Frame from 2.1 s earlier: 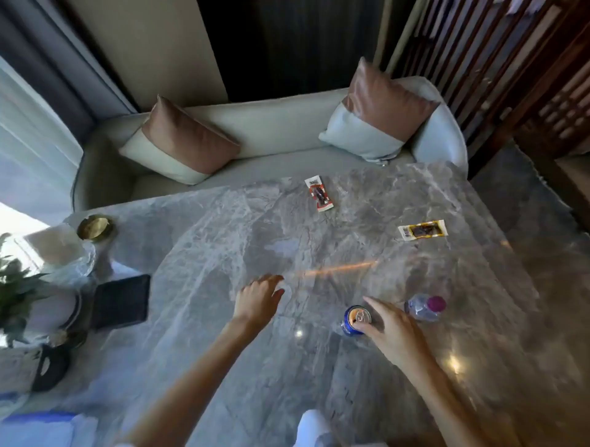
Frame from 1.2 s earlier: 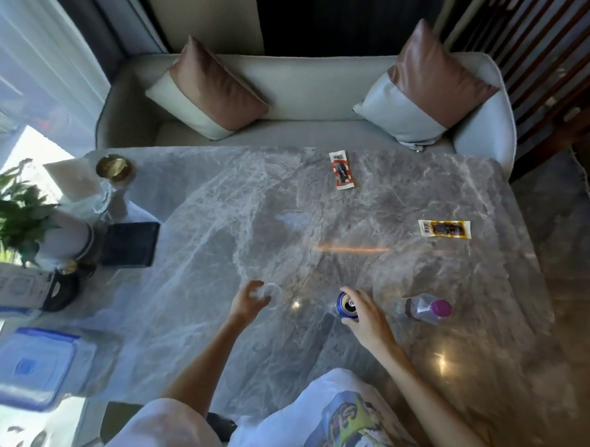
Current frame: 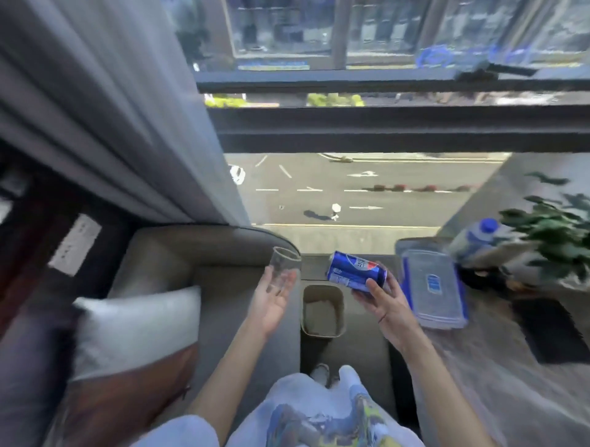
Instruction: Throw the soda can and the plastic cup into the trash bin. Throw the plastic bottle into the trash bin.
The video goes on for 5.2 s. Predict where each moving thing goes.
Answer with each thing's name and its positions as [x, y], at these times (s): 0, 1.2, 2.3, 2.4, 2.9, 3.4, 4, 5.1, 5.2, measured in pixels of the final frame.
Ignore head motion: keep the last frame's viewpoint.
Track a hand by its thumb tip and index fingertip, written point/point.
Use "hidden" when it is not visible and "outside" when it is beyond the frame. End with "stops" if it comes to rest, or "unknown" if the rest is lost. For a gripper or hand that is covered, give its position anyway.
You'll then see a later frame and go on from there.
blue soda can: [357, 272] [337, 319] [328, 323] stops
clear plastic cup: [282, 268] [316, 310] hidden hidden hidden hidden hidden hidden hidden
left hand: [272, 269]/[278, 269] [311, 306]/[316, 312] [310, 316]/[310, 316] [312, 320]/[311, 321] [371, 357]/[370, 355] outside outside outside outside
right hand: [369, 284]/[373, 266] [339, 311]/[338, 319] [333, 310]/[336, 307] [336, 314]/[340, 311] [416, 395]/[421, 391] outside outside outside outside

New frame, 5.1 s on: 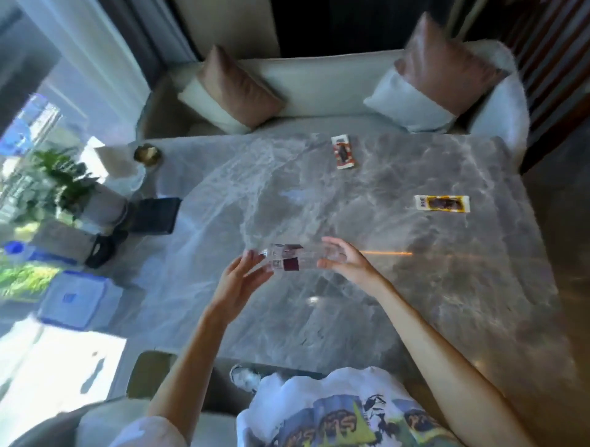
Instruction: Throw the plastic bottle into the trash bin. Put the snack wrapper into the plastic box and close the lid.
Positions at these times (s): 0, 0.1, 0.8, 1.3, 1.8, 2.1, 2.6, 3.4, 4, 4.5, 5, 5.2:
clear plastic bottle with purple cap: [297, 257] [263, 260] outside outside [46, 438] [108, 404] [155, 382] hidden hidden hidden hidden hidden
left hand: [250, 253]/[261, 254] [211, 263]/[223, 262] outside outside outside [97, 427]/[100, 425] [140, 398]/[138, 398] [124, 415]/[119, 409] [133, 383]/[128, 374] [236, 261]/[235, 243] [170, 232]/[175, 221] [82, 258]/[96, 252]
right hand: [319, 265]/[322, 242] [285, 265]/[289, 242] outside outside [42, 416]/[40, 418] [105, 387]/[105, 386] [154, 372]/[163, 372] [130, 401]/[131, 392] [136, 372]/[126, 354] [278, 254]/[291, 232] [216, 235]/[235, 220] [143, 253]/[158, 239]

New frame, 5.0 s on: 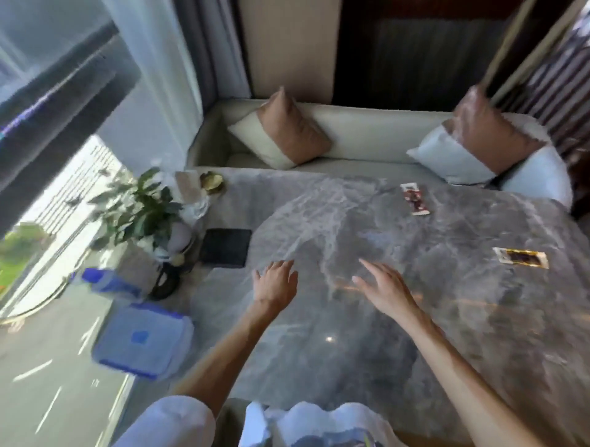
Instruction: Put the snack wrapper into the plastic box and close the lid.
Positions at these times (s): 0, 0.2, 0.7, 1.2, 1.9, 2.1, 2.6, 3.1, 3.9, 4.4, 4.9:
clear plastic box with blue clips: [145, 340] [145, 340] [148, 341] [289, 308] [428, 346] [429, 344] [426, 344] [416, 347] [449, 354] [452, 353] [398, 349]
clear plastic lid with blue label: [139, 337] [139, 337] [140, 337] [287, 303] [429, 341] [431, 340] [428, 340] [423, 343] [461, 353] [515, 369] [480, 364]
left hand: [295, 271]/[293, 259] [193, 292]/[201, 286] [127, 362]/[129, 357] [268, 330]/[263, 309] [400, 344]/[401, 328] [413, 339]/[398, 326] [399, 339]/[401, 339] [382, 352]/[378, 343] [410, 326]/[411, 327] [424, 326]/[423, 315] [377, 363]/[365, 348]
right hand: [354, 279]/[361, 263] [257, 291]/[264, 275] [150, 323]/[168, 313] [308, 315]/[309, 309] [466, 369]/[469, 360] [464, 353]/[466, 347] [460, 347]/[457, 348] [466, 335]/[459, 349] [491, 373]/[493, 357] [544, 391]/[544, 381] [503, 382]/[507, 377]

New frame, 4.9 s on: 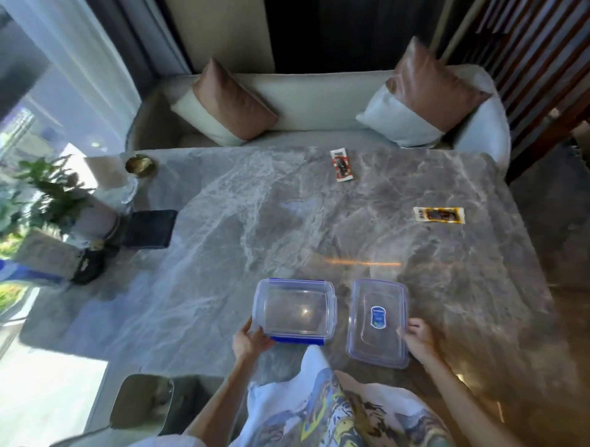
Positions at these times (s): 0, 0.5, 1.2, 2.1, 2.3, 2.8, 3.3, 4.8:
clear plastic lid with blue label: [379, 320] [358, 315] stops
red snack wrapper: [342, 165] [342, 165] [342, 165] [342, 165] [342, 165] [340, 159] [369, 152] [454, 216]
yellow snack wrapper: [439, 215] [439, 215] [439, 215] [439, 215] [439, 215] [439, 215] [439, 215] [454, 219]
left hand: [267, 326]/[263, 314] [262, 327]/[254, 311] [295, 279]/[293, 272] [346, 153]/[339, 154] [343, 158]/[337, 162] [344, 164]/[334, 167] [359, 160]/[358, 160] [429, 218]/[432, 216]
right hand: [397, 335]/[405, 330] [366, 335]/[385, 314] [396, 299]/[396, 295] [382, 121]/[377, 113] [360, 131]/[355, 125] [343, 149]/[339, 146] [380, 149]/[381, 147] [477, 219]/[481, 216]

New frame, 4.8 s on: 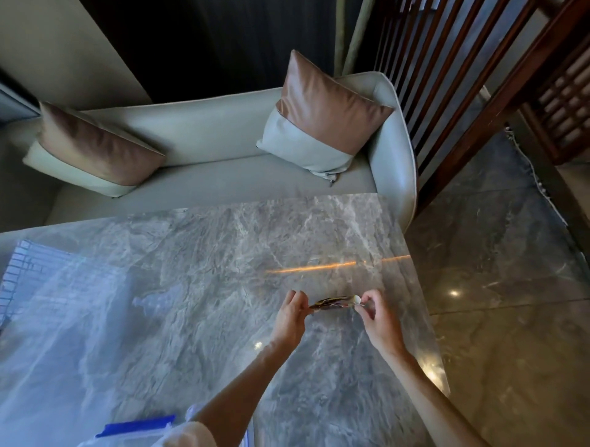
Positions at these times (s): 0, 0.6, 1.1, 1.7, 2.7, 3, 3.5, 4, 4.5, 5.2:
red snack wrapper: [333, 301] [326, 336] [271, 383] outside outside outside outside outside outside outside
yellow snack wrapper: [333, 306] [327, 348] [276, 392] outside outside outside outside hidden hidden hidden
left hand: [303, 309]/[303, 310] [304, 338]/[307, 334] [241, 390]/[247, 386] outside outside outside outside outside outside outside/[128, 440]
right hand: [357, 306]/[361, 303] [355, 335]/[351, 329] [306, 375]/[299, 366] outside outside outside outside outside outside outside

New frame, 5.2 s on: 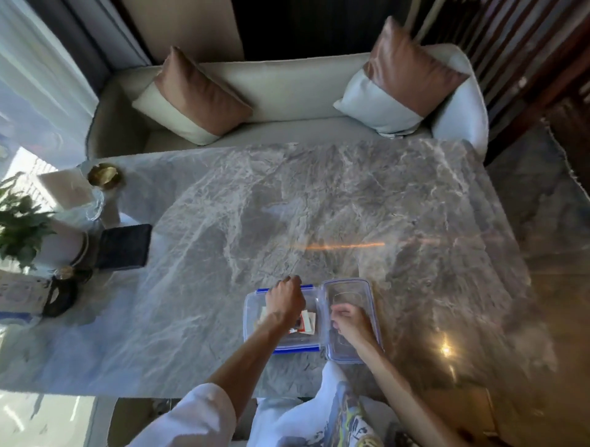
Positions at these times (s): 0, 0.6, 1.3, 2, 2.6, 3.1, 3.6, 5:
clear plastic lid with blue label: [351, 319] [354, 321] [290, 282] [285, 319] stops
red snack wrapper: [297, 323] [297, 323] [297, 323] [297, 323] [292, 320] [288, 319] [284, 316] [281, 318]
left hand: [291, 291]/[297, 286] [346, 292]/[348, 278] [251, 286]/[245, 299] [250, 327]/[244, 327] [261, 329]/[241, 339] [267, 301]/[257, 303] [274, 315]/[269, 326] [276, 328]/[253, 316]
right hand: [331, 315]/[326, 313] [378, 368]/[382, 355] [329, 287]/[327, 273] [320, 314]/[323, 299] [298, 313]/[302, 280] [308, 322]/[315, 314] [305, 318]/[316, 312] [313, 311]/[313, 301]

